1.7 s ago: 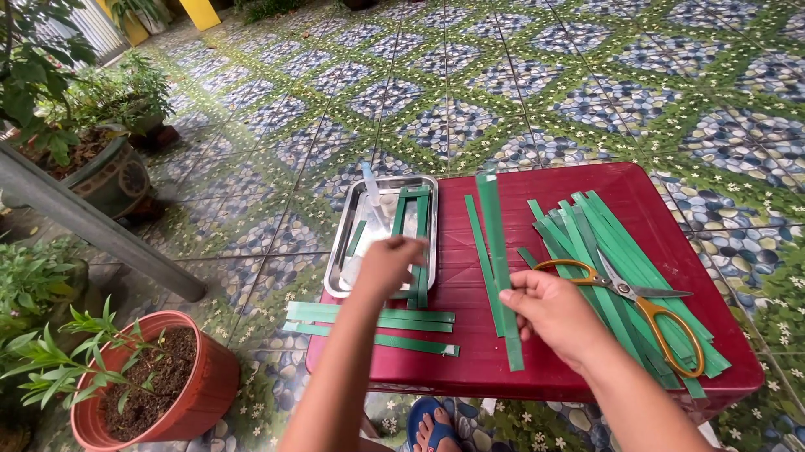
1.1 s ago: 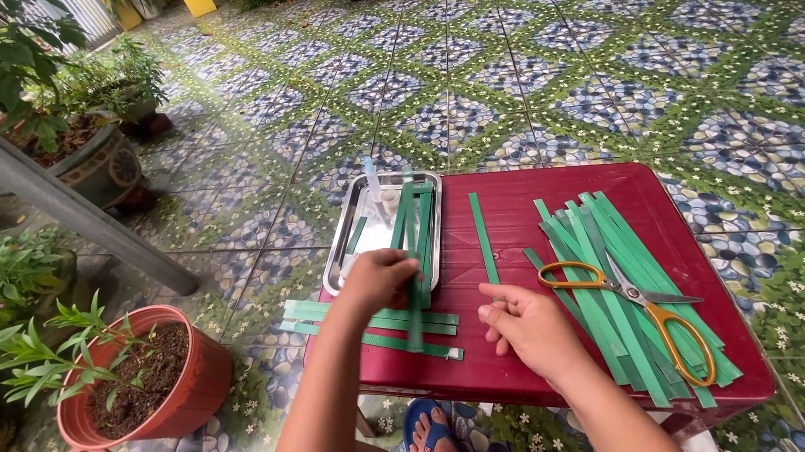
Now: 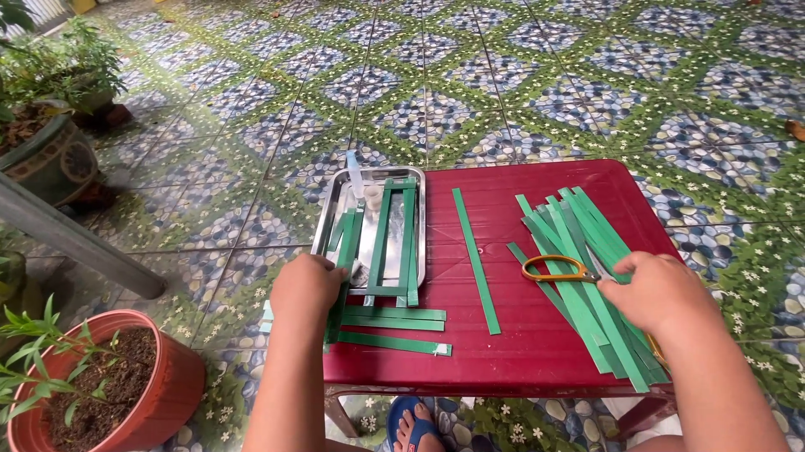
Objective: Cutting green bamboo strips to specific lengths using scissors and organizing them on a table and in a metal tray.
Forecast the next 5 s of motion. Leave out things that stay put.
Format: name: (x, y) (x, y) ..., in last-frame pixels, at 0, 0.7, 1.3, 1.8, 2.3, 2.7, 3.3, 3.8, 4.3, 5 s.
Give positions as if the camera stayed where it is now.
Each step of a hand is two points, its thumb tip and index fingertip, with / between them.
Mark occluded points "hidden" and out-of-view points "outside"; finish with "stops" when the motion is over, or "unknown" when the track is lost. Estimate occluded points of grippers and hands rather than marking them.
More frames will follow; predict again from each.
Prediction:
long green bamboo strip: (475, 260) (475, 260) (475, 260) (475, 260) (477, 259) (478, 258) (478, 256) (482, 254) (549, 269) (552, 252)
orange-handled scissors: (604, 277) (622, 283) (590, 252) (519, 253) (564, 253) (545, 269) (537, 270) (535, 271) (528, 269) (528, 269)
left hand: (342, 274)/(336, 282) (446, 268)/(451, 267) (465, 267)/(469, 258) (509, 309)/(505, 276) (557, 332)/(499, 295) (471, 303)/(466, 285) (469, 302)/(456, 288) (474, 297)/(467, 296) (496, 316)/(499, 305) (441, 291)/(438, 282)
right hand: (605, 282)/(619, 272) (635, 306)/(657, 290) (614, 284)/(612, 266) (524, 274)/(527, 244) (534, 279)/(573, 240) (512, 303)/(554, 261) (509, 306)/(545, 268) (509, 307)/(542, 282) (505, 271)/(491, 271) (524, 262)/(525, 270)

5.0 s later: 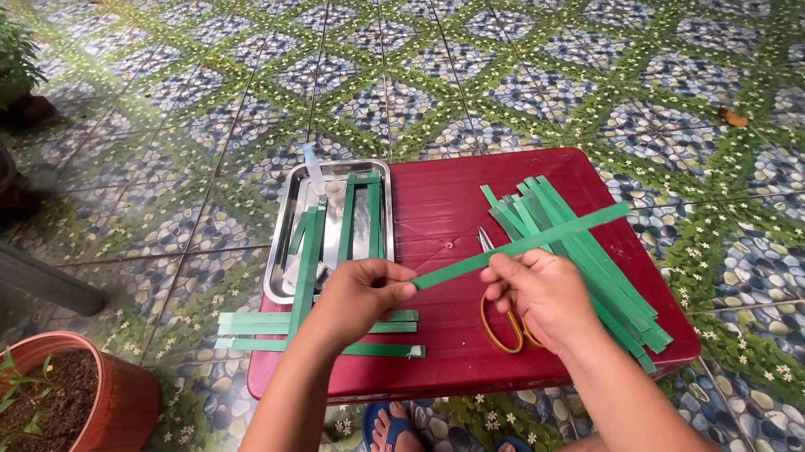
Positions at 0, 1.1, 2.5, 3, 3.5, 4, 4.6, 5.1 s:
long green bamboo strip: (521, 246) (506, 236) (470, 232) (431, 239) (416, 244) (410, 244) (415, 244) (420, 236)
left hand: (411, 295)/(408, 284) (385, 269)/(391, 233) (344, 242)/(343, 230) (307, 234)/(304, 225) (303, 238)/(294, 223) (303, 235)/(287, 214) (296, 227)/(301, 217) (292, 220)/(298, 217)
right hand: (495, 259)/(496, 266) (601, 212)/(587, 213) (551, 232)/(548, 227) (518, 251)/(511, 249) (514, 258)/(508, 241) (514, 264)/(504, 244) (524, 252)/(507, 242) (535, 242)/(511, 236)

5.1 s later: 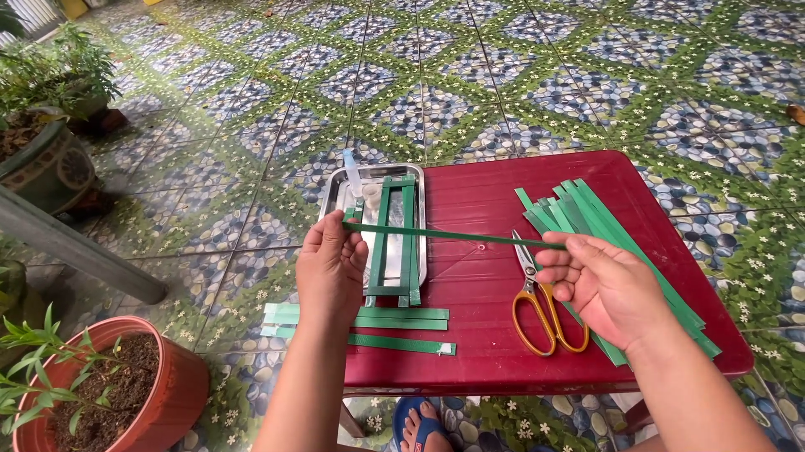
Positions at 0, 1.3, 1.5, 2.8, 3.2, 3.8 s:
long green bamboo strip: (453, 236) (499, 181) (499, 182) (501, 186) (501, 188) (537, 194)
dark green bamboo strip: (414, 245) (414, 245) (414, 245) (414, 245) (411, 236) (479, 191)
left hand: (334, 219)/(338, 216) (426, 356)/(433, 334) (426, 354)/(427, 333) (420, 281)/(394, 264) (405, 306)/(408, 293) (446, 279)/(447, 264)
right hand: (570, 244)/(545, 238) (539, 268)/(531, 259) (540, 267)/(530, 258) (543, 263)/(535, 255) (544, 263)/(537, 252) (535, 284)/(531, 273)

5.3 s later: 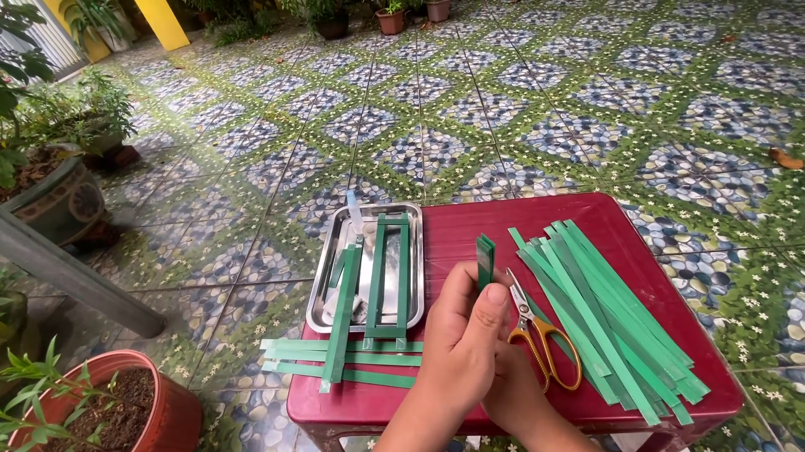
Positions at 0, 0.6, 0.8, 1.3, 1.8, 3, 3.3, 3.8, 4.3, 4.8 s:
long green bamboo strip: (489, 264) (487, 268) (478, 266) (490, 266) (472, 297) (499, 284) (452, 317) (440, 337) (445, 331) (426, 319)
dark green bamboo strip: (482, 261) (480, 268) (471, 267) (486, 264) (464, 287) (416, 272) (414, 263) stops
left hand: (500, 288)/(508, 290) (496, 287)/(497, 317) (487, 286)/(496, 308) (504, 318)/(503, 312) (474, 304)/(470, 332) (419, 291)/(408, 270) (431, 274)/(436, 263) (405, 268)/(380, 234) (402, 265)/(372, 237) (425, 283)/(448, 288)
right hand: (478, 365)/(470, 379) (476, 366)/(482, 382) (471, 364)/(484, 383) (483, 331)/(471, 340) (486, 323)/(468, 327) (497, 312)/(484, 315) (466, 347)/(457, 361) (456, 378)/(475, 393) (460, 371)/(468, 391) (551, 300)/(555, 295)

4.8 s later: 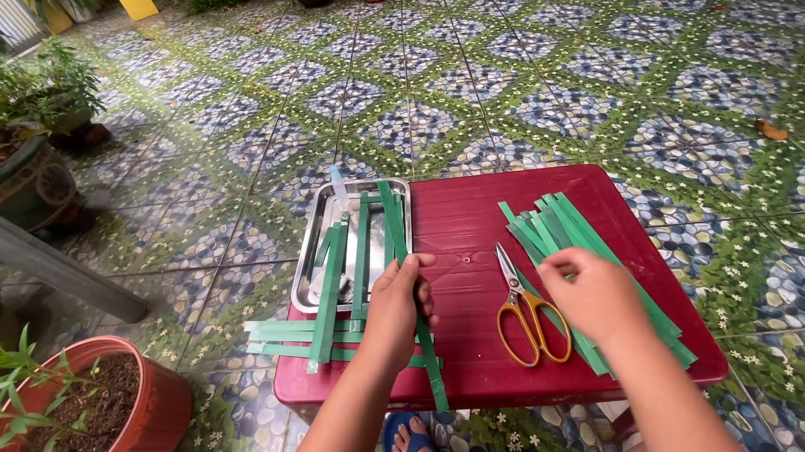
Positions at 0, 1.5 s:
bundle of green bamboo strips: (587, 270) (604, 269)
right hand: (541, 273)/(544, 268) (590, 284)/(619, 258)

